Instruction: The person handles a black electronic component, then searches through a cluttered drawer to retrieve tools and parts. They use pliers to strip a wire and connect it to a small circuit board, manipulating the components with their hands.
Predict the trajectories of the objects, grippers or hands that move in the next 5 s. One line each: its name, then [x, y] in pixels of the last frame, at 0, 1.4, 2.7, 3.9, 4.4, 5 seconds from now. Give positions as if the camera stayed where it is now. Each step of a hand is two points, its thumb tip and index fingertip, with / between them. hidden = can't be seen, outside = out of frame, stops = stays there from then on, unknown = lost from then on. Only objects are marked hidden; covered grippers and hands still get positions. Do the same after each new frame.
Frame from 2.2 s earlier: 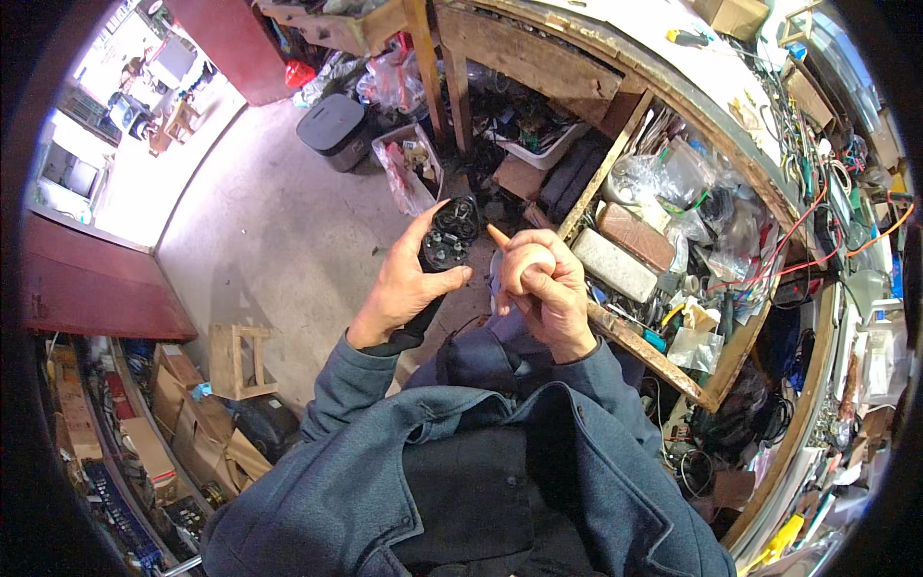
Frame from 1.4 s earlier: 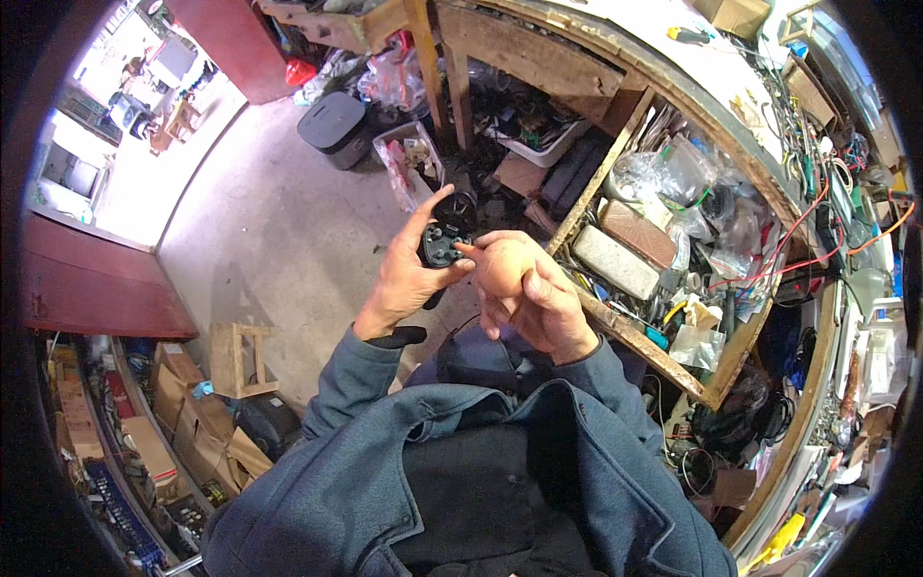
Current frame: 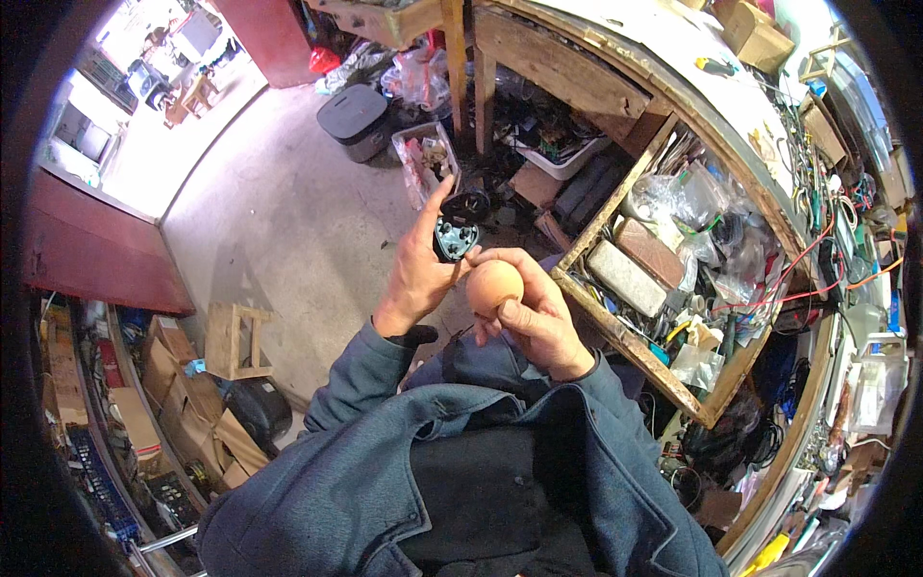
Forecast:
black electric shaver: [457, 237] [452, 235] [470, 254] [471, 247] [460, 243] [469, 243]
orange rubber bulb blower: [493, 287] [479, 286] [511, 273] [524, 256] [529, 257] [538, 248]
left hand: [476, 250]/[450, 175] [472, 243]/[437, 181] [495, 271]/[472, 195] [494, 271]/[470, 197] [485, 259]/[460, 189] [493, 265]/[475, 194]
right hand: [501, 307]/[479, 261] [467, 306]/[471, 258] [513, 266]/[495, 250] [544, 255]/[511, 229] [555, 264]/[513, 227] [552, 257]/[529, 217]

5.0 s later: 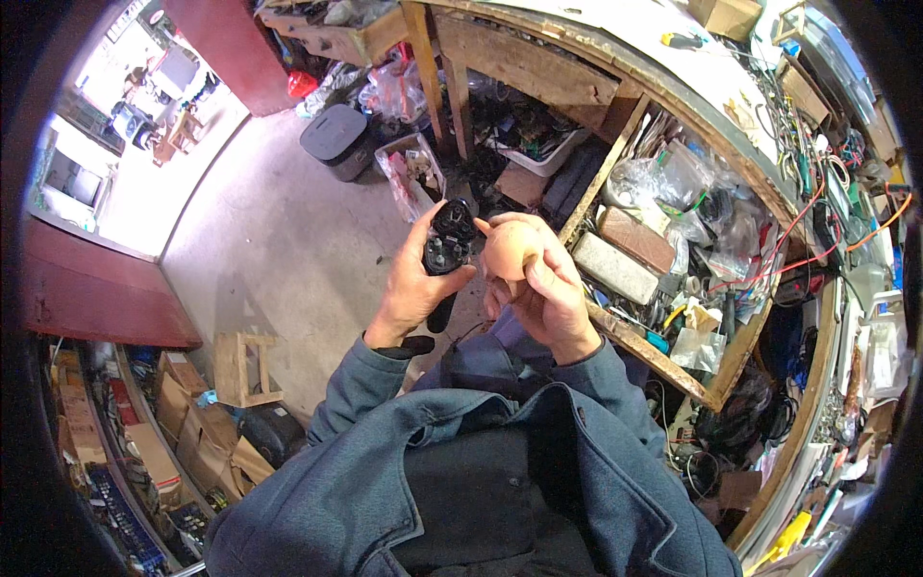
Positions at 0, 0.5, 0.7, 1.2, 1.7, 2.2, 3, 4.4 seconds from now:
black electric shaver: [448, 251] [453, 253] [438, 246] [432, 268] [440, 270] [422, 274] [410, 276] [415, 284]
orange rubber bulb blower: [511, 250] [512, 246] [502, 271] [496, 279] [491, 280] [510, 257] [492, 292] [519, 277]
left hand: [474, 270]/[449, 203] [473, 274]/[450, 204] [465, 264]/[437, 188] [431, 250]/[440, 196] [392, 216]/[454, 200] [392, 270]/[467, 216] [373, 275]/[457, 214] [382, 292]/[467, 227]
right hand: [524, 257]/[499, 219] [540, 252]/[491, 221] [526, 275]/[480, 242] [536, 282]/[470, 253] [491, 278]/[463, 258] [541, 266]/[479, 229] [495, 289]/[460, 261] [519, 272]/[485, 256]

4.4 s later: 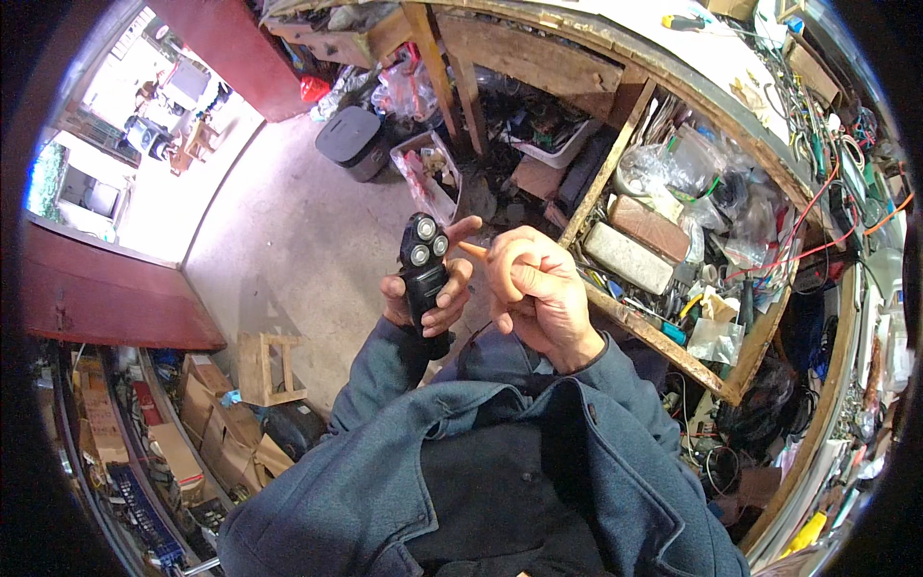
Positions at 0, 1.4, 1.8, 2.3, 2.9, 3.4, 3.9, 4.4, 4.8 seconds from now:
black electric shaver: [424, 278] [452, 242] [451, 232] [492, 235] [438, 247] [447, 265] [450, 230] [617, 199] [751, 201]
orange rubber bulb blower: [511, 267] [500, 303] [635, 265] [643, 298] stops
left hand: [391, 287]/[475, 221] [479, 252]/[446, 183] [473, 245]/[451, 189] [521, 264]/[488, 169] [488, 294]/[459, 180] [495, 291]/[460, 176] [489, 244]/[450, 162] [601, 204]/[579, 139] [504, 173]/[511, 161]
right hand: [522, 264]/[489, 249] [492, 314]/[471, 286] [619, 286]/[641, 252] [565, 224]/[556, 180] [483, 197]/[445, 178] [463, 271]/[443, 253] [516, 232]/[521, 187] [596, 265]/[627, 203] [745, 225]/[760, 205]

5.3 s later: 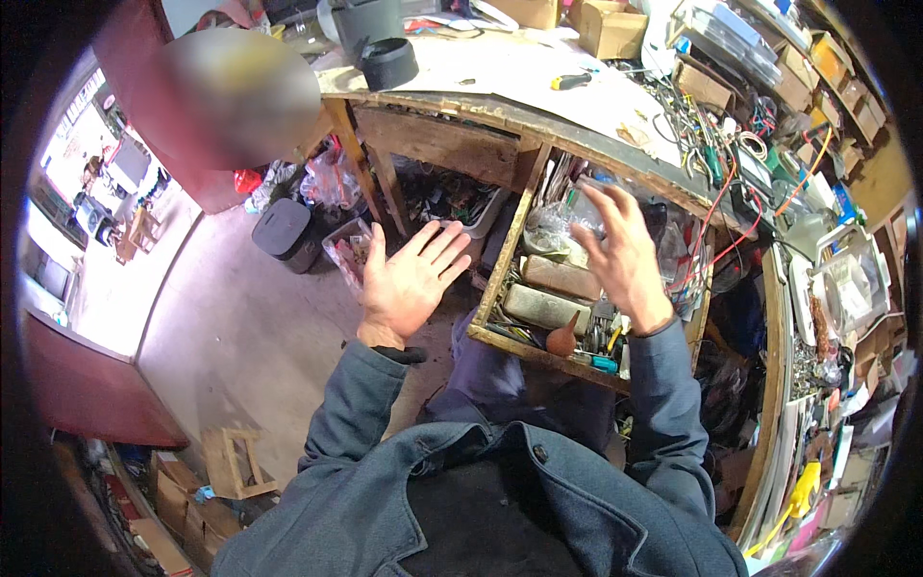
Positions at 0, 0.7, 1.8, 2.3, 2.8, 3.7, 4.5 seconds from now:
orange rubber bulb blower: [561, 340] [561, 340] [561, 340] [561, 340] [551, 329] [672, 263] [673, 267]
left hand: [372, 225]/[443, 220] [373, 268]/[409, 266] [461, 300]/[455, 258] [469, 296]/[473, 273] [506, 294]/[516, 267] [506, 296]/[516, 279] [506, 297]/[514, 287]
right hand: [577, 228]/[591, 186] [397, 263]/[374, 261] [449, 306]/[443, 270] [632, 310]/[637, 297] [546, 336]/[547, 311] [669, 267]/[673, 263] [676, 325]/[678, 321]

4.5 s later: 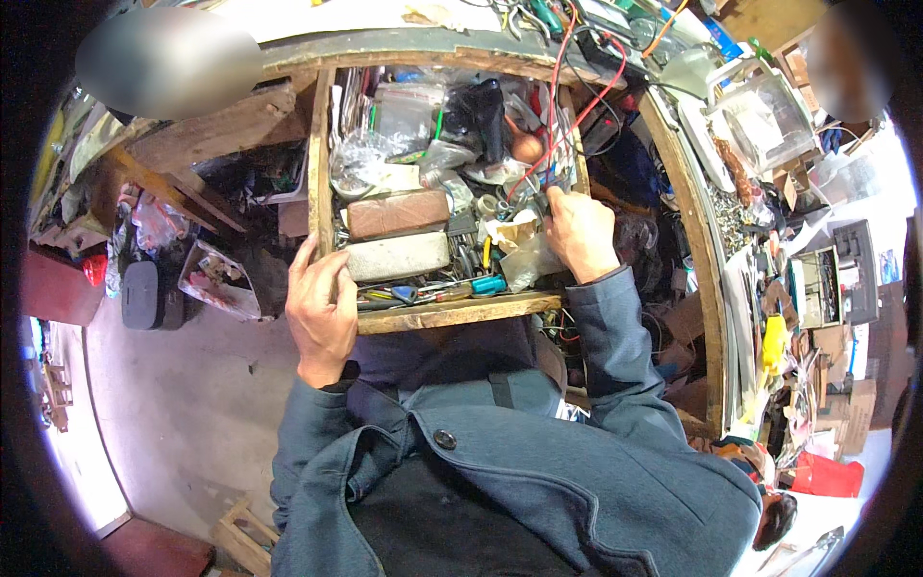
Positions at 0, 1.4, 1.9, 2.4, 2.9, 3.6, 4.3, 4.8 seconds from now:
left hand: [340, 273]/[344, 256] [342, 273]/[346, 258] [346, 275]/[348, 260] [429, 306]/[423, 288] [370, 285]/[368, 284] [382, 286]/[375, 286] [391, 311]/[383, 299] [394, 334]/[382, 312]
right hand: [556, 209]/[556, 204] [515, 236]/[528, 233] [529, 194]/[536, 200] [467, 284]/[464, 278] [487, 247]/[490, 235] [533, 11]/[531, 4] [532, 247]/[536, 241] [492, 279]/[497, 270]

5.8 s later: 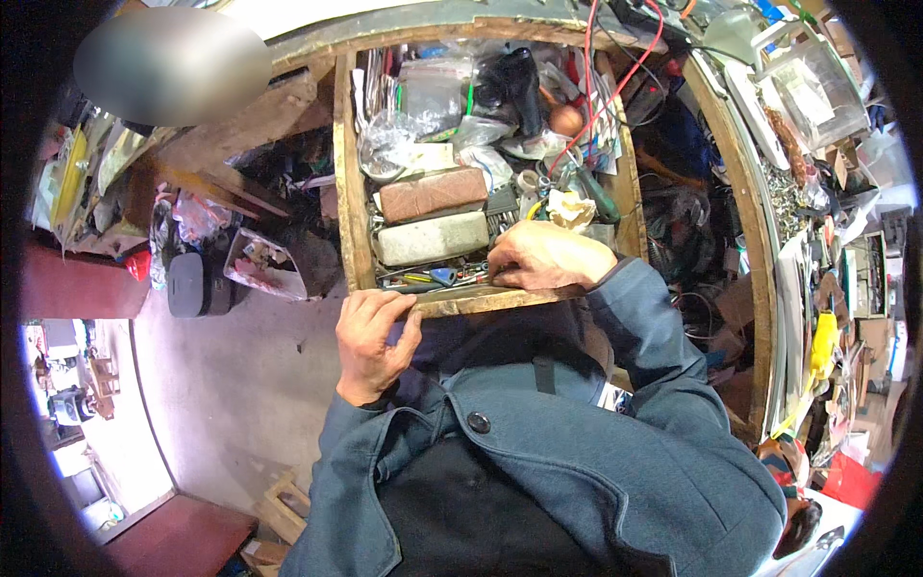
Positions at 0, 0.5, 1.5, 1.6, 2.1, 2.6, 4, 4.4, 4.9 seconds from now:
clear zip bag with green strip and grey contents: [434, 91] [434, 91] [434, 91] [434, 91] [434, 91] [434, 91] [432, 95] [432, 95] [411, 80]
left hand: [414, 316]/[409, 301] [419, 314]/[413, 298] [449, 320]/[419, 296] [451, 320]/[417, 302] [452, 316]/[416, 302] [452, 319]/[418, 304] [404, 135]/[394, 104] [404, 138]/[390, 113] [402, 140]/[381, 119]
right hand: [506, 283]/[500, 273] [438, 289]/[447, 281] [492, 313]/[511, 286] [490, 313]/[513, 289] [489, 310]/[512, 287] [431, 158]/[444, 141] [436, 96]/[440, 74] [445, 102]/[444, 82] [413, 79]/[406, 56]

